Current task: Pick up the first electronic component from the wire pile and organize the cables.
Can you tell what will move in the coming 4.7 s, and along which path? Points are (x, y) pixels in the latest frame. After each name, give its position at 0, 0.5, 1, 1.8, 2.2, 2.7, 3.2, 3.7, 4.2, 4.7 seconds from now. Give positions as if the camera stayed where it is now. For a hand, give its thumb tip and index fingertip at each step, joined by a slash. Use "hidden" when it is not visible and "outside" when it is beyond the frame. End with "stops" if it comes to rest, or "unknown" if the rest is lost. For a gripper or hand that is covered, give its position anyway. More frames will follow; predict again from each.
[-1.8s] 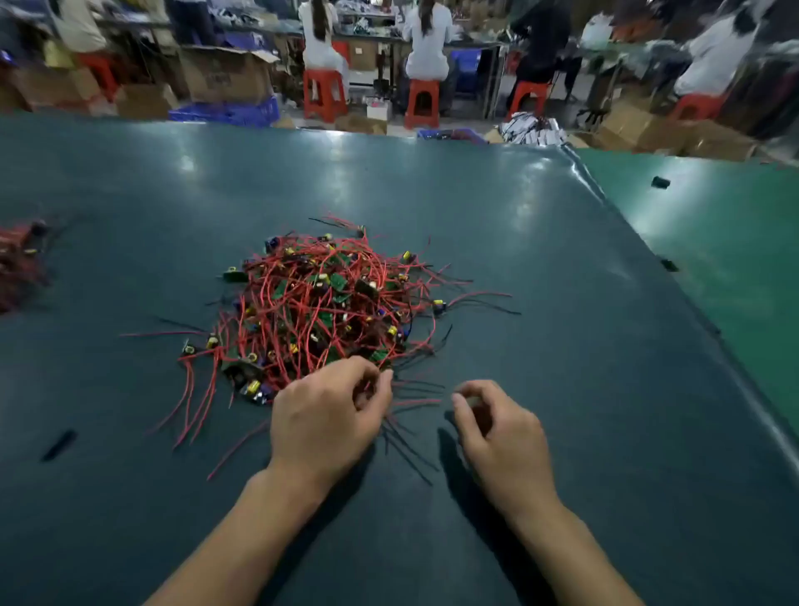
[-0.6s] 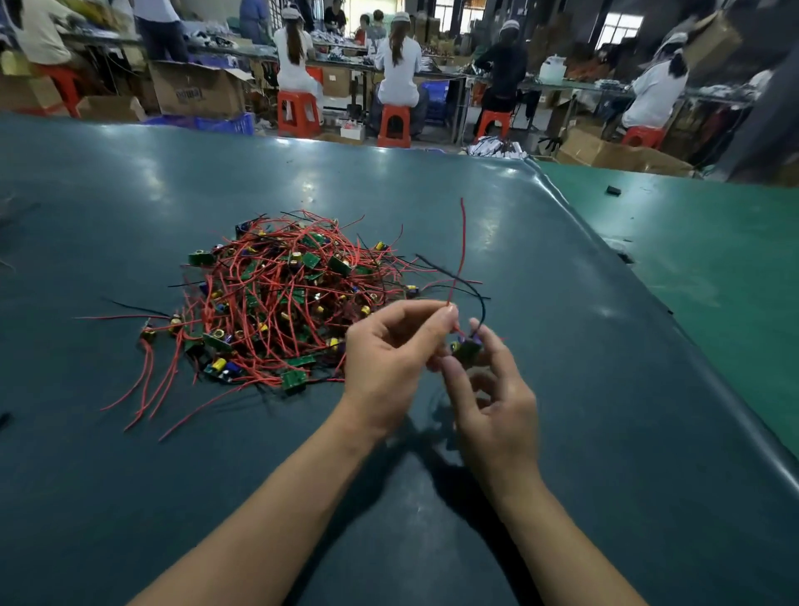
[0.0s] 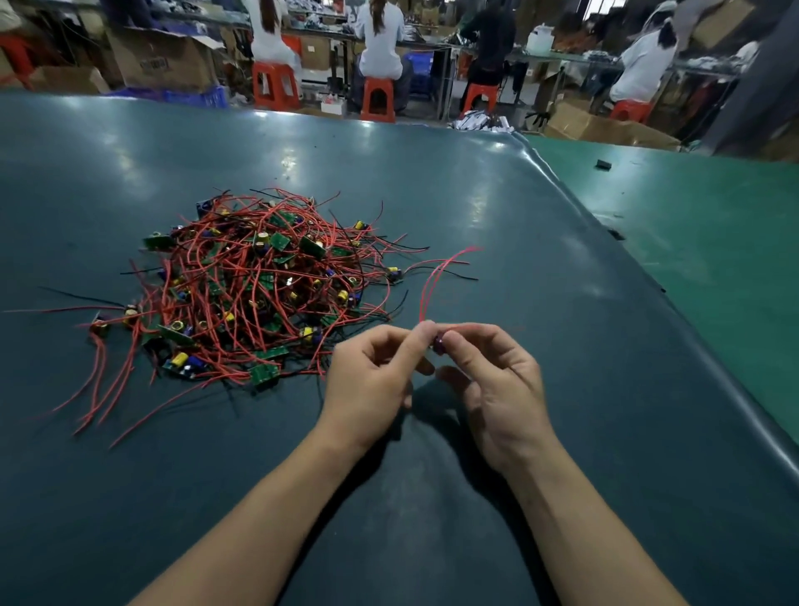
small green circuit board with red and black wires: (437, 342) (434, 337) (422, 329) (427, 331) (408, 322) (432, 339) (431, 335) (429, 338) (429, 340) (446, 349)
left hand: (433, 328)/(435, 350) (427, 328)/(407, 341) (413, 321)/(406, 331) (419, 322)/(420, 343) (397, 316)/(388, 336) (426, 330)/(427, 339) (421, 323)/(422, 344) (419, 324)/(419, 349) (424, 324)/(426, 357) (444, 341)/(436, 370)
right hand: (445, 345)/(449, 337) (422, 351)/(428, 320) (452, 329)/(434, 324) (467, 333)/(457, 316) (507, 318)/(497, 310) (440, 341)/(434, 327) (461, 320)/(463, 334) (536, 309)/(523, 333) (448, 335)/(442, 339) (480, 316)/(471, 315)

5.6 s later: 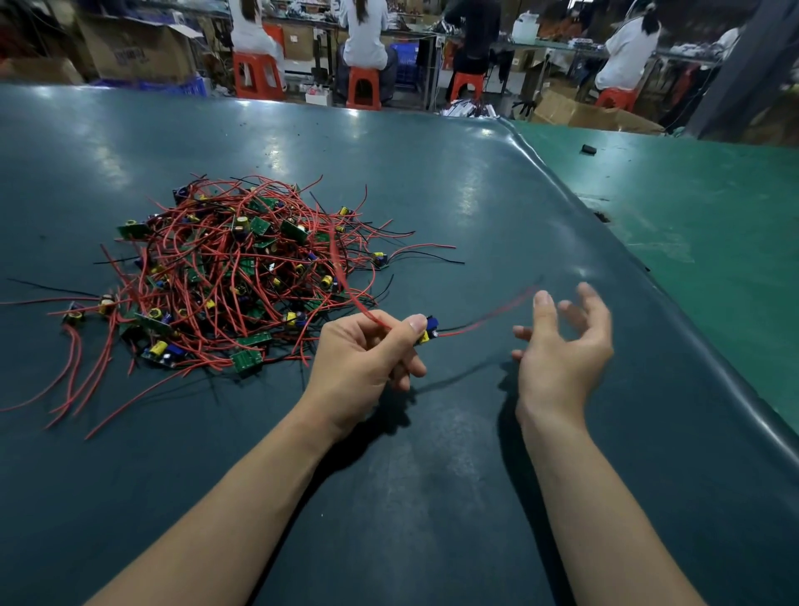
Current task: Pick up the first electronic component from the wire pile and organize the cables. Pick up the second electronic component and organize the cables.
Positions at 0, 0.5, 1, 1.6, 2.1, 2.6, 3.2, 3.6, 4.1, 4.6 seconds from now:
small green circuit board with red and black wires: (427, 329) (455, 299) (426, 308) (421, 319) (410, 312) (548, 302) (610, 346) (602, 351) (598, 364) (598, 364)
left hand: (426, 318)/(415, 349) (438, 325)/(437, 324) (428, 311)/(434, 315) (413, 307)/(417, 341) (410, 310)/(405, 294) (435, 337)/(441, 318) (399, 328)/(407, 306) (380, 318)/(381, 301) (389, 326)/(389, 319) (342, 319)/(326, 315)
right hand: (552, 296)/(576, 283) (460, 300)/(464, 284) (443, 299)/(425, 303) (512, 293)/(519, 307) (458, 315)/(462, 290) (539, 294)/(539, 300) (609, 343)/(586, 336) (614, 351)/(562, 333) (578, 345)/(557, 331) (460, 323)/(444, 355)

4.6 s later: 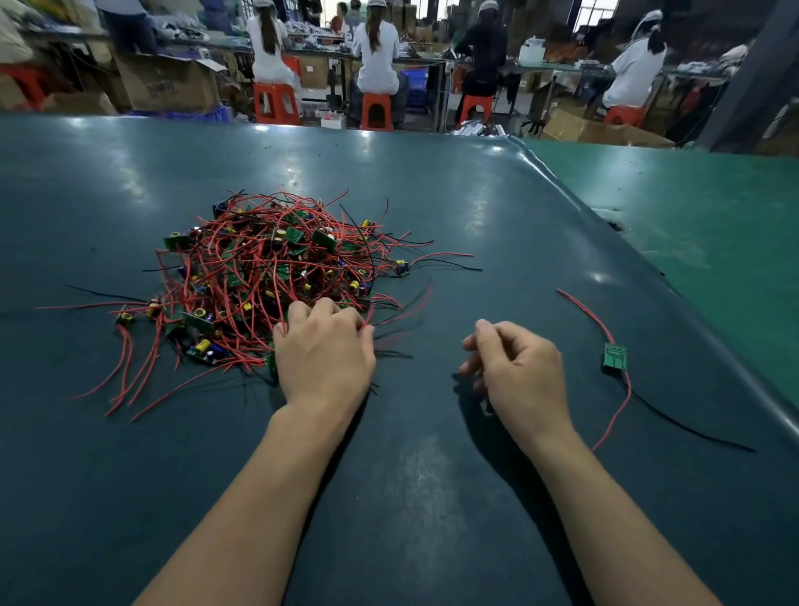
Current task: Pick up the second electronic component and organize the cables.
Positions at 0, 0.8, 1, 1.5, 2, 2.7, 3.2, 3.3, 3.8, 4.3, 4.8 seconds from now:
small green circuit board with red and black wires: hidden (475, 315) (498, 308) (480, 310) (454, 336) (441, 331) stops
left hand: (370, 320)/(355, 317) (395, 289)/(400, 291) (368, 282)/(371, 276) (348, 290)/(364, 296) (461, 341)/(457, 333) (457, 338)/(449, 329) (451, 341)/(444, 327) (450, 341)/(444, 328) (448, 342)/(442, 330) (453, 346)/(444, 336) (450, 341)/(444, 329)
right hand: (483, 322)/(469, 351) (475, 304)/(463, 305) (509, 293)/(484, 295) (489, 301)/(479, 307) (466, 308)/(448, 317) (492, 307)/(476, 323) (524, 301)/(519, 295) (529, 305)/(527, 299) (537, 300)/(546, 300) (459, 333)/(451, 333) (475, 303)/(459, 322)

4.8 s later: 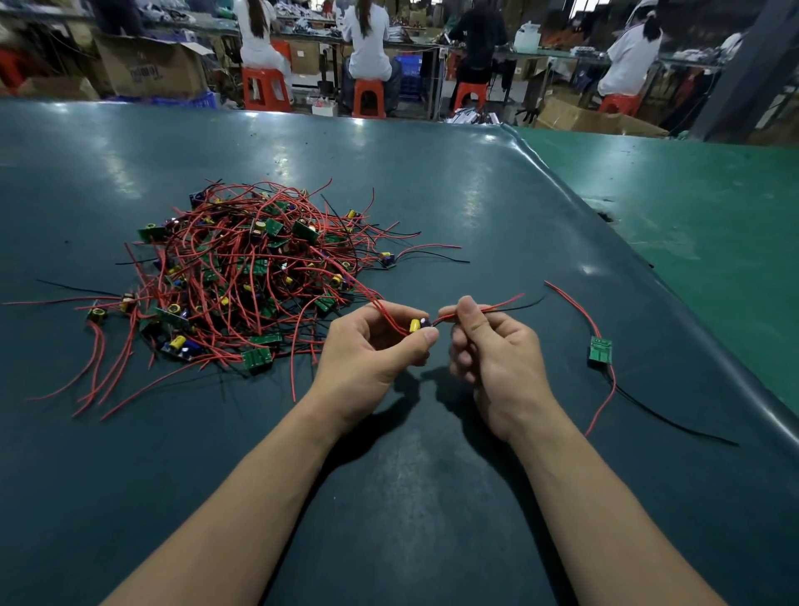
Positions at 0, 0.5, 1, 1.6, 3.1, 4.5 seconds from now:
small green circuit board with red and black wires: (419, 325) (417, 327) (427, 334) (425, 333) (398, 313) (420, 334)
left hand: (431, 336)/(425, 323) (430, 335)/(421, 325) (442, 346)/(434, 332) (438, 345)/(431, 328) (410, 314)/(402, 309) (431, 340)/(419, 331)
right hand: (457, 296)/(439, 316) (470, 293)/(460, 321) (508, 297)/(502, 290) (551, 295)/(546, 309) (526, 290)/(531, 304) (465, 299)/(468, 310)

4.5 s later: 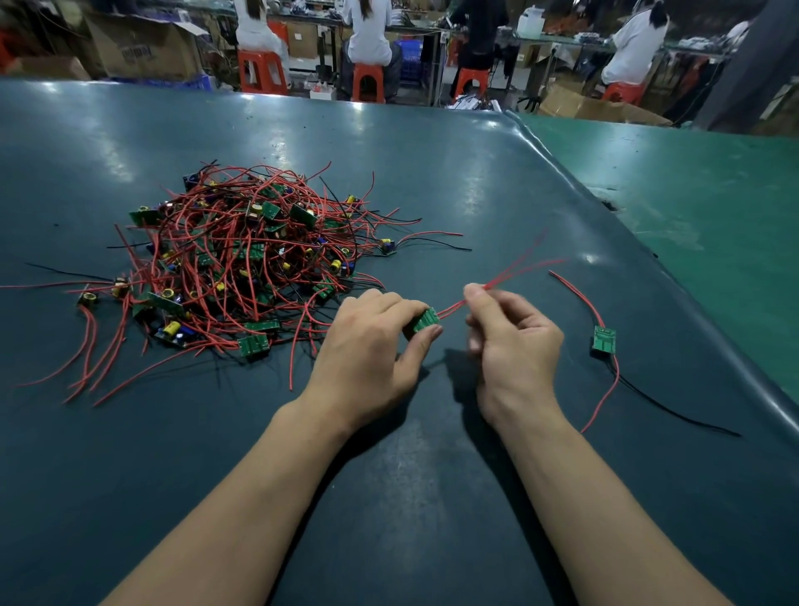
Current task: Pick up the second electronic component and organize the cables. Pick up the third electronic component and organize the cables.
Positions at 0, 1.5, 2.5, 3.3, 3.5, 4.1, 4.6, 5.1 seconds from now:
small green circuit board with red and black wires: (423, 321) (419, 324) (417, 293) (424, 300) (427, 298) (571, 310) (581, 333) (581, 333)
left hand: (434, 327)/(422, 318) (426, 328)/(414, 319) (415, 304)/(406, 288) (413, 285)/(421, 275) (368, 266)/(390, 270) (296, 252)/(330, 269) (325, 297)/(322, 284) (299, 295)/(279, 270)
right hand: (469, 285)/(473, 296) (452, 288)/(444, 296) (437, 330)/(408, 319) (432, 292)/(418, 314) (425, 293)/(418, 323) (583, 303)/(549, 311) (550, 306)/(530, 303) (489, 291)/(467, 301)

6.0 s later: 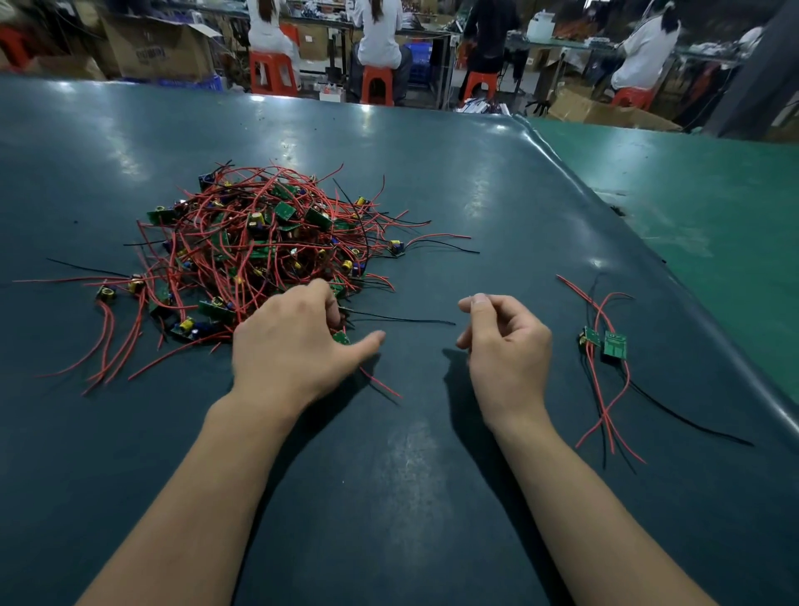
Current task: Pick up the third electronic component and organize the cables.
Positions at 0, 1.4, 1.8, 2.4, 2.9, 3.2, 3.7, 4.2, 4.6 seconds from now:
small green circuit board with red and black wires: (340, 335) (440, 297) (382, 286) (428, 342) (428, 363) (411, 357) (411, 360) (406, 354) (420, 340)
left hand: (378, 323)/(331, 320) (419, 295)/(420, 290) (381, 281)/(391, 274) (440, 316)/(442, 334) (450, 347)/(445, 357) (436, 347)/(435, 358) (435, 346)/(435, 358) (431, 347)/(426, 356) (435, 320)/(440, 337)
right hand: (480, 297)/(461, 309) (456, 292)/(457, 296) (447, 301)/(444, 285) (440, 298)/(434, 319) (453, 292)/(454, 327) (486, 284)/(477, 310) (501, 289)/(503, 308) (513, 276)/(502, 288) (439, 298)/(432, 310)

